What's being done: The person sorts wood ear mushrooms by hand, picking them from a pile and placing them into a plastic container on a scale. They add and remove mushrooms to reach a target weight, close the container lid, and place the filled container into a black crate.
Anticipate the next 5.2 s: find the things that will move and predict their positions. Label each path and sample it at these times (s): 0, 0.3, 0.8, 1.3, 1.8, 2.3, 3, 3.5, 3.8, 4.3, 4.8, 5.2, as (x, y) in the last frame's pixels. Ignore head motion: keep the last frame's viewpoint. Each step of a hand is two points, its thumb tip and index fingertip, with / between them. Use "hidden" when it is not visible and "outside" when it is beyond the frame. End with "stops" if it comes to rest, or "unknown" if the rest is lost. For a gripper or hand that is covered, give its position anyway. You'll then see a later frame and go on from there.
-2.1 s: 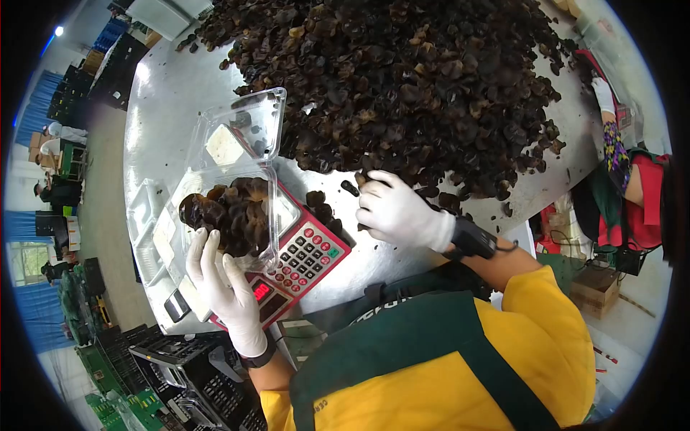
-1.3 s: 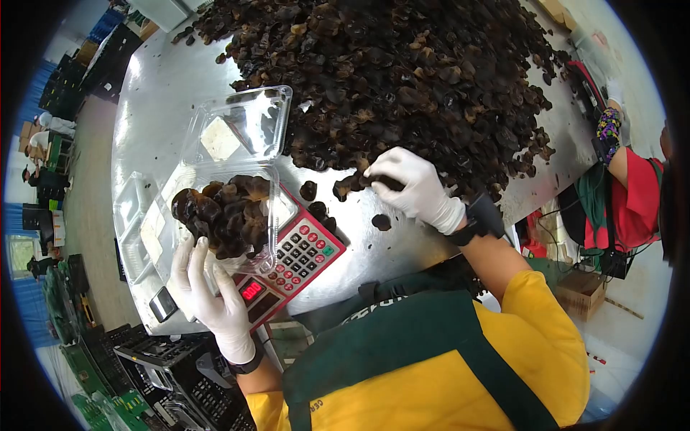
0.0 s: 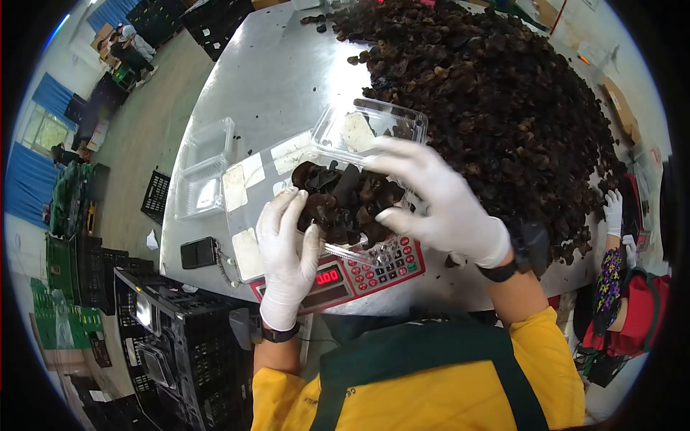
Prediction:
small clump of wood ear mushrooms: hidden hidden hidden hidden (487, 241) (479, 243) (495, 234) (409, 216) (356, 214) hidden hidden hidden
wood ear mushroom piece: hidden hidden hidden hidden hidden hidden hidden hidden hidden hidden (320, 192) (329, 179)
left hand: (311, 228)/(299, 196) (233, 216)/(222, 186) (371, 220)/(382, 175) (357, 186)/(360, 170) (347, 187)/(351, 176) (327, 183)/(331, 172) (316, 186)/(320, 176) (303, 199)/(296, 187) (317, 252)/(318, 244) (381, 241)/(404, 225) (328, 188)/(326, 184) (322, 184)/(320, 186)
right hand: (388, 213)/(375, 163) (484, 204)/(477, 196) (497, 234)/(496, 227) (446, 242)/(444, 233) (501, 245)/(499, 233) (482, 249)/(482, 234) (501, 217)/(495, 218) (415, 210)/(407, 202) (399, 230)/(391, 197) (519, 274)/(519, 278) (538, 297)/(534, 296) (413, 218)/(422, 201)

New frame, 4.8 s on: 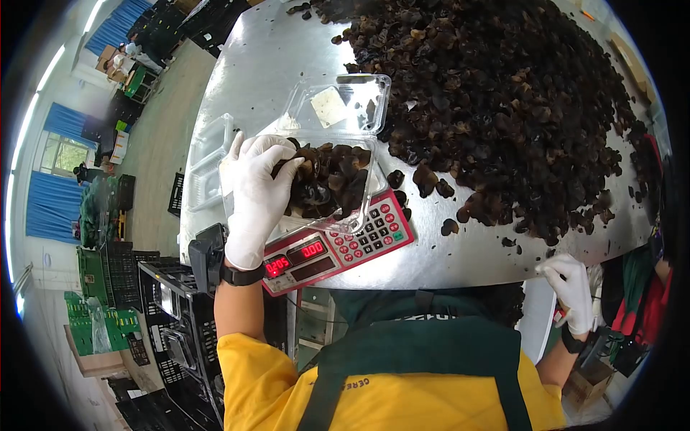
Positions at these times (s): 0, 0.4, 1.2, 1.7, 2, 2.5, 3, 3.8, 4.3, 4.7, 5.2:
wood ear mushroom piece: (285, 166) (286, 152) (347, 208) (486, 287) hidden hidden hidden hidden hidden hidden hidden
wood ear mushroom piece: hidden hidden hidden hidden hidden (469, 217) (458, 218) hidden hidden (463, 239) (426, 250)
wood ear mushroom piece: hidden hidden hidden hidden hidden (504, 215) (498, 214) (533, 279) (531, 274) (514, 224) (465, 204)
left hand: (293, 162)/(289, 158) (283, 158)/(276, 159) (333, 206)/(328, 199) (471, 289)/(487, 280) (479, 268)/(496, 256) (460, 221)/(466, 213) (449, 219)/(464, 205) (459, 255)/(472, 237) (467, 268)/(479, 242) (461, 243)/(469, 221) (418, 247)/(433, 225)
right hand: (549, 271)/(546, 270) (367, 180)/(375, 160) (393, 201)/(385, 186) (488, 294)/(485, 279) (542, 302)/(543, 302) (509, 222)/(511, 210) (505, 225)/(504, 212) (530, 296)/(535, 282) (533, 275)/(538, 270) (511, 237)/(510, 208) (466, 214)/(459, 182)

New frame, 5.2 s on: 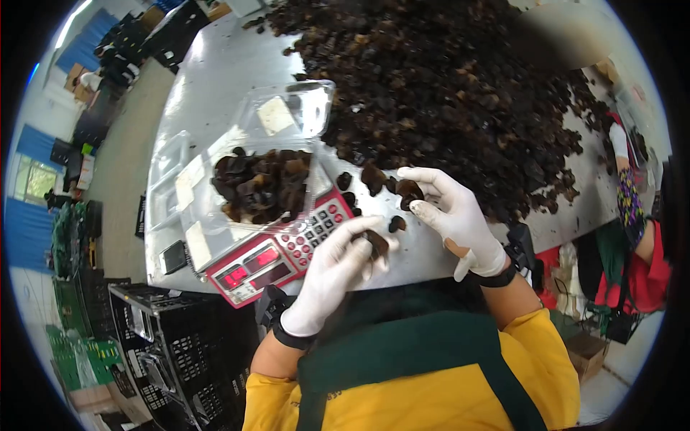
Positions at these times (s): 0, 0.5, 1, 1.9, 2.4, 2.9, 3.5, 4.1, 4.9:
clear plastic clamshell container: (267, 168) (267, 168) (274, 166) (250, 171) (242, 170) (230, 177) (247, 181) (290, 204) (152, 416)
wood ear mushroom piece: (374, 244) (209, 171) hidden hidden hidden hidden hidden hidden hidden
wood ear mushroom piece: (409, 193) (269, 186) hidden hidden hidden hidden hidden hidden hidden
wood ear mushroom piece: hidden hidden hidden (390, 185) (375, 166) (248, 177) hidden hidden hidden
left hand: (365, 241)/(379, 218) (200, 168)/(209, 149) (160, 107)/(162, 103) (198, 133)/(202, 119) (182, 148)/(187, 136) (153, 145)/(159, 131) (214, 242)/(197, 206) (244, 287)/(221, 242) (150, 420)/(149, 429)
right hand: (410, 202)/(401, 172) (273, 197)/(260, 171) (381, 186)/(372, 170) (363, 231)/(359, 218) (379, 169)/(373, 161) (259, 192)/(242, 169) (306, 180)/(296, 137) (341, 213)/(339, 155) (253, 249)/(248, 213)

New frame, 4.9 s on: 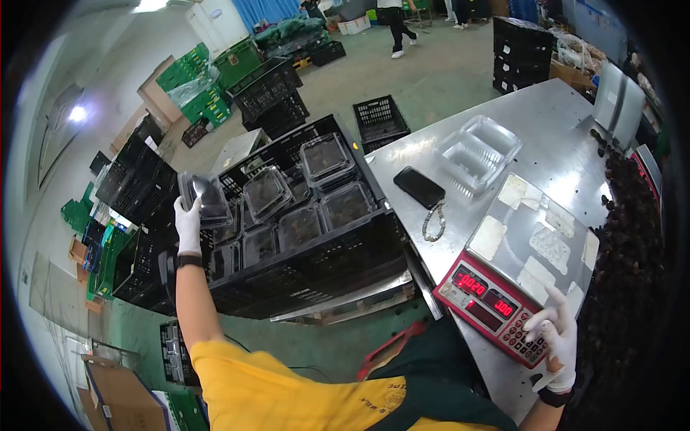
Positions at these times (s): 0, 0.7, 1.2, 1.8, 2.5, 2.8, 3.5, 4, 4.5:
clear plastic clamshell container: (205, 199) (249, 197) (253, 199) (257, 202) stops
clear plastic clamshell container: (478, 153) (478, 153) (478, 153) (478, 153) (481, 150) (482, 151) (549, 186) (567, 257) (563, 251)
left hand: (196, 197)/(181, 195) (243, 200)/(232, 202) (364, 152)/(365, 116) (495, 161)/(489, 156) (489, 168)/(482, 171) (490, 170)/(482, 171) (541, 226)/(566, 206) (560, 322)/(584, 301) (518, 400)/(533, 404)
right hand: (542, 317)/(548, 287) (542, 315)/(547, 291) (544, 351)/(542, 339) (523, 403)/(523, 401) (527, 400)/(526, 398) (526, 400)/(528, 397) (530, 397)/(531, 397) outside (567, 409)/(589, 404)

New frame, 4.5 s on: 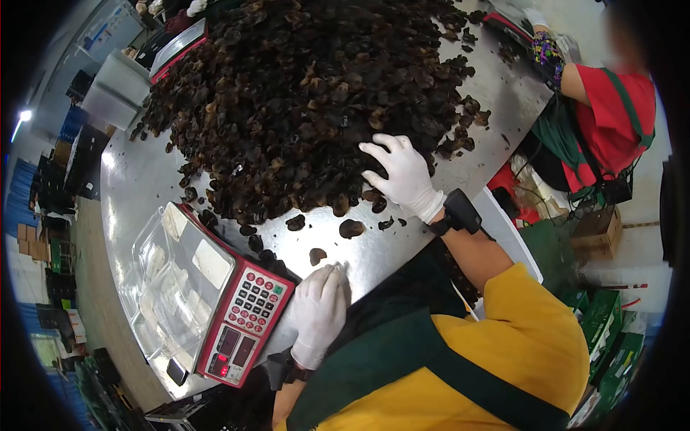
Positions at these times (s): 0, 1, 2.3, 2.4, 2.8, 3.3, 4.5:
handful of wood ear mushrooms: (377, 167) (388, 140) (163, 283) (163, 288) (173, 291) stops
left hand: (335, 288)/(337, 270) (295, 324)/(296, 311) (160, 319)/(122, 300) (160, 313)/(127, 286) (166, 307)/(150, 295) (168, 303)/(155, 299) (142, 310)/(138, 307)
right hand: (367, 176)/(361, 141) (367, 113)/(360, 111) (151, 295)/(146, 295) (150, 303)/(148, 304) (167, 304)/(156, 300) (165, 294)/(154, 289) (166, 288)/(150, 278)

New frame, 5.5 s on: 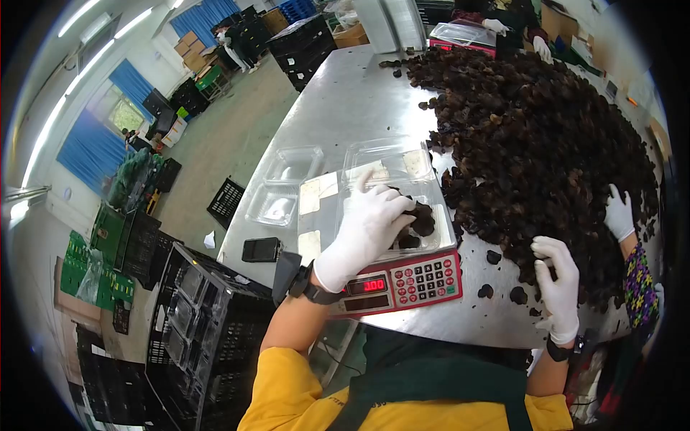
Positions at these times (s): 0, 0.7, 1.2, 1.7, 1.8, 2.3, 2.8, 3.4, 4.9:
handful of wood ear mushrooms: (415, 224) (395, 217) (395, 217) (395, 217) (395, 217) (395, 217) (395, 217) (395, 217) hidden
handful of wood ear mushrooms: hidden hidden (572, 296) (573, 281) (571, 272) (546, 268) (565, 264) (545, 253) (390, 204)
left hand: (409, 218)/(410, 209) (468, 315)/(491, 305) (468, 323)/(484, 317) (468, 323)/(484, 317) (467, 324)/(482, 318) (465, 326)/(477, 316) (465, 326)/(476, 317) (464, 323)/(478, 316) (365, 206)/(370, 185)
right hand: (540, 265)/(538, 249) (562, 304)/(566, 295) (561, 300)/(580, 280) (570, 275)/(574, 270) (566, 270)/(574, 261) (541, 265)/(547, 255) (568, 250)/(569, 249) (558, 235)/(547, 225) (405, 196)/(392, 170)

